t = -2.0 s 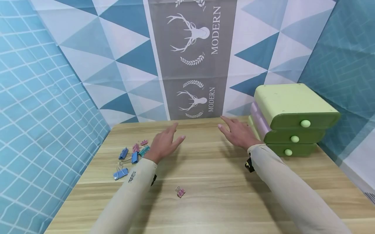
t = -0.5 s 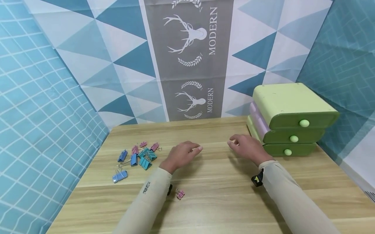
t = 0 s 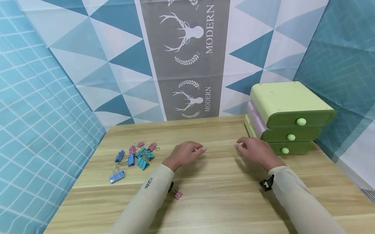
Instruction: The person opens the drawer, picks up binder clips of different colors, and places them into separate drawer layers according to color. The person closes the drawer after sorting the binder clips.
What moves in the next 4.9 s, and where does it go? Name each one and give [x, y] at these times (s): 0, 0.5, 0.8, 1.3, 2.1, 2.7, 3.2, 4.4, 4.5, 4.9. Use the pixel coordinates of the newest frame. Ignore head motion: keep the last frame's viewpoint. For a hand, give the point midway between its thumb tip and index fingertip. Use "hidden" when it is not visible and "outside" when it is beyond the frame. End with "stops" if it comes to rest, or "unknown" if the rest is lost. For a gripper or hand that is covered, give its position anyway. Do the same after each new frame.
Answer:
green three-drawer organizer: [288, 118] [288, 118] [288, 118] [288, 118] [288, 118] [288, 118] [289, 118] [264, 118] [260, 119] [242, 118]
dark green drawer with round knob: [285, 148] [285, 148] [285, 148] [285, 148] [285, 148] [285, 148] [289, 148] [261, 149] [258, 149] [242, 148]
left hand: [203, 149] [210, 151] [219, 151] [237, 147] [250, 137] [262, 138] [264, 139] [241, 144] [238, 143] [221, 143]
right hand: [234, 145] [246, 151] [254, 152] [268, 149] [294, 146] [318, 140] unknown

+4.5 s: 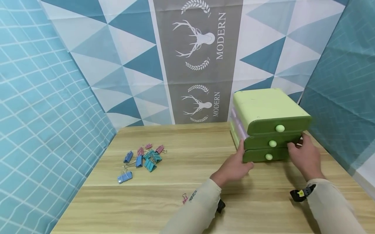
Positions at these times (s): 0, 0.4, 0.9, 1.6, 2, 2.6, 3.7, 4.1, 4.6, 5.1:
green three-drawer organizer: [270, 125] [252, 124] [233, 124] [212, 124] [208, 125] stops
dark green drawer with round knob: [268, 155] [251, 154] [232, 154] [212, 153] [207, 154] stops
left hand: [246, 149] [229, 148] [207, 144] [186, 146] [181, 147] [179, 148] [196, 160] [205, 158] [207, 158] [207, 163]
right hand: [296, 137] [276, 136] [256, 138] [234, 139] [229, 140] [225, 133] [220, 117] stops

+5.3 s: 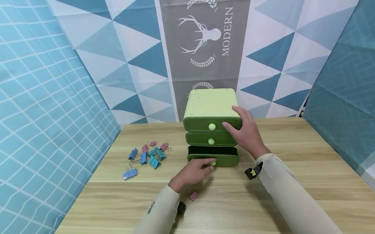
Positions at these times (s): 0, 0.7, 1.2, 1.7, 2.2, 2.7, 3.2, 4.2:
dark green drawer with round knob: [213, 156] [213, 162] [215, 167] stops
small pink binder clip: [194, 196] hidden hidden hidden hidden hidden [176, 195] [168, 186]
left hand: [212, 165] [215, 180] [217, 190] [216, 201] [203, 204] [179, 192] [169, 194] [162, 187]

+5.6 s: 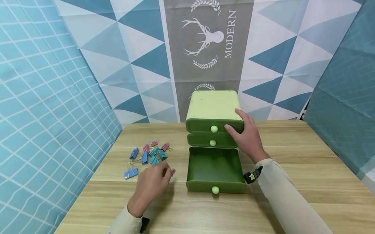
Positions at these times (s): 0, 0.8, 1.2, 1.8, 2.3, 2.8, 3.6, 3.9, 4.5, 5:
small pink binder clip: [173, 171] [188, 163] [198, 166] [205, 169] [209, 170] [215, 171] [218, 167] stops
left hand: [166, 173] [182, 163] [194, 166] [201, 168] [205, 167] [210, 168] [214, 165] [215, 164] [213, 164] [209, 160]

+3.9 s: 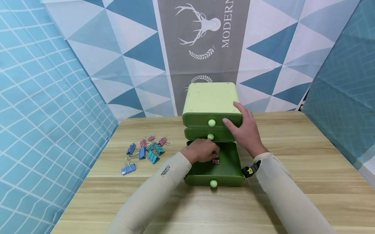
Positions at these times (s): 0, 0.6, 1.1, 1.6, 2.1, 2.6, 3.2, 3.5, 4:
left hand: [213, 159] [211, 158] [207, 155] [193, 151] [183, 150] [169, 142] [161, 138] stops

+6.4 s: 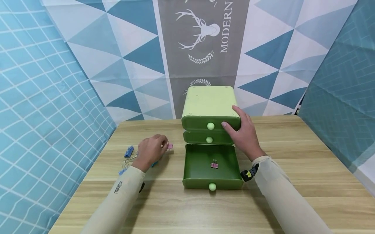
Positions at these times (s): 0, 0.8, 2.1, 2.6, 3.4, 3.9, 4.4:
pink binder clip: [170, 146] [180, 150] [201, 157] [206, 158] [210, 156] stops
left hand: [162, 144] [172, 147] [196, 154] [198, 155] [207, 158] [207, 157] [202, 156]

